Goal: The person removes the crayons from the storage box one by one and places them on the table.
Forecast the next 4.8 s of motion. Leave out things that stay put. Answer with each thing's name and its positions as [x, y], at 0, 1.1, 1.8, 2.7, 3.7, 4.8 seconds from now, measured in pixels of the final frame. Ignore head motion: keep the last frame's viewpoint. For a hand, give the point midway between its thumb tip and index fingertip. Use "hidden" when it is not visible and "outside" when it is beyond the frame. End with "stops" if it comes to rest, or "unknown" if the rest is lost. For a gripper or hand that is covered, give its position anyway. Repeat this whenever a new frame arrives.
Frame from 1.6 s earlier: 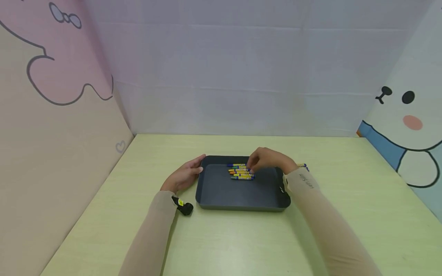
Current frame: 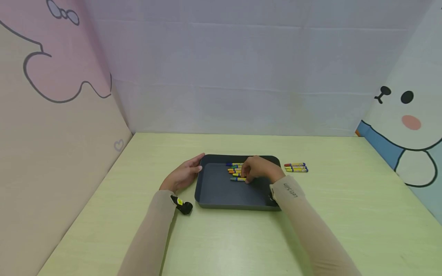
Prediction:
gray-green crayon: [240, 179] [240, 178] [241, 178] [242, 175] [255, 166] [277, 165]
right hand: [243, 180] [243, 179] [243, 179] [246, 176] [259, 167] [281, 166]

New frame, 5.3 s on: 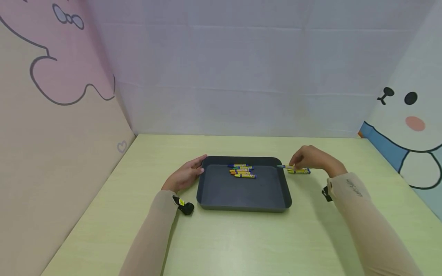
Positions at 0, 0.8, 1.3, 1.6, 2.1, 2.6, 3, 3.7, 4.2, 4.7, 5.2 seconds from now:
gray-green crayon: [287, 166] [297, 169] [299, 172] stops
right hand: [291, 168] [299, 170] [303, 173] [303, 175] [302, 175] [302, 175] [300, 172] [286, 162] [268, 161] [255, 163] [249, 171]

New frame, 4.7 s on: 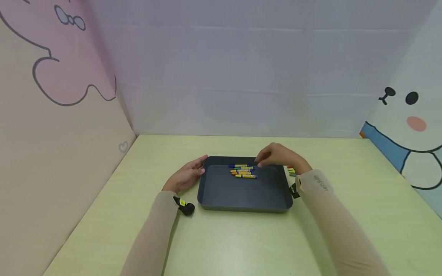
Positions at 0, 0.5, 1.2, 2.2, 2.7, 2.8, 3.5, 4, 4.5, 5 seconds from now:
yellow crayon: [245, 176] [245, 176] [245, 176] [246, 176] [246, 176] [247, 176] [250, 169] [258, 166] [271, 166] [280, 166]
right hand: [256, 163] [250, 171] [249, 177] [249, 177] [250, 176] [250, 176] [253, 170] [263, 167] [275, 167] [285, 167]

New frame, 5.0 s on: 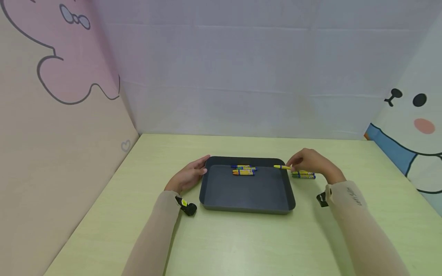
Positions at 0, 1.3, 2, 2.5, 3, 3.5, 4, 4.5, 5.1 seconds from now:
yellow crayon: [283, 167] [302, 177] [304, 179] [304, 180] [305, 180] stops
right hand: [288, 169] [307, 178] [308, 180] [308, 181] [307, 179] [301, 170] [287, 161] [270, 158] [254, 164]

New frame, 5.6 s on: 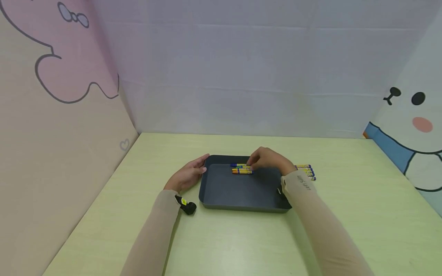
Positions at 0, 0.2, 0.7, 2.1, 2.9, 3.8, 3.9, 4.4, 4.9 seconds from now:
orange crayon: [242, 172] [242, 172] [242, 172] [242, 173] [244, 170] [258, 168] [261, 168] [273, 168] [284, 168]
right hand: [248, 167] [248, 170] [246, 173] [246, 174] [249, 172] [264, 169] [267, 170] [278, 170] [290, 171]

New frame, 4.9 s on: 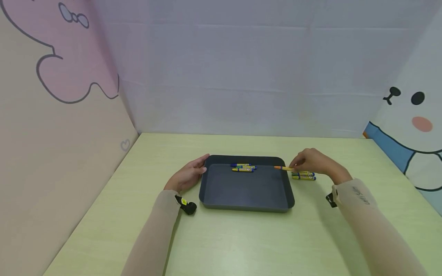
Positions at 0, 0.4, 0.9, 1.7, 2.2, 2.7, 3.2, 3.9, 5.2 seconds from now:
orange crayon: [285, 168] [291, 169] [300, 173] [303, 179] [304, 180] [303, 181] [304, 180] [304, 181] hidden
right hand: [290, 170] [296, 172] [305, 175] [307, 180] [308, 182] [308, 182] [308, 181] [297, 167] [256, 162]

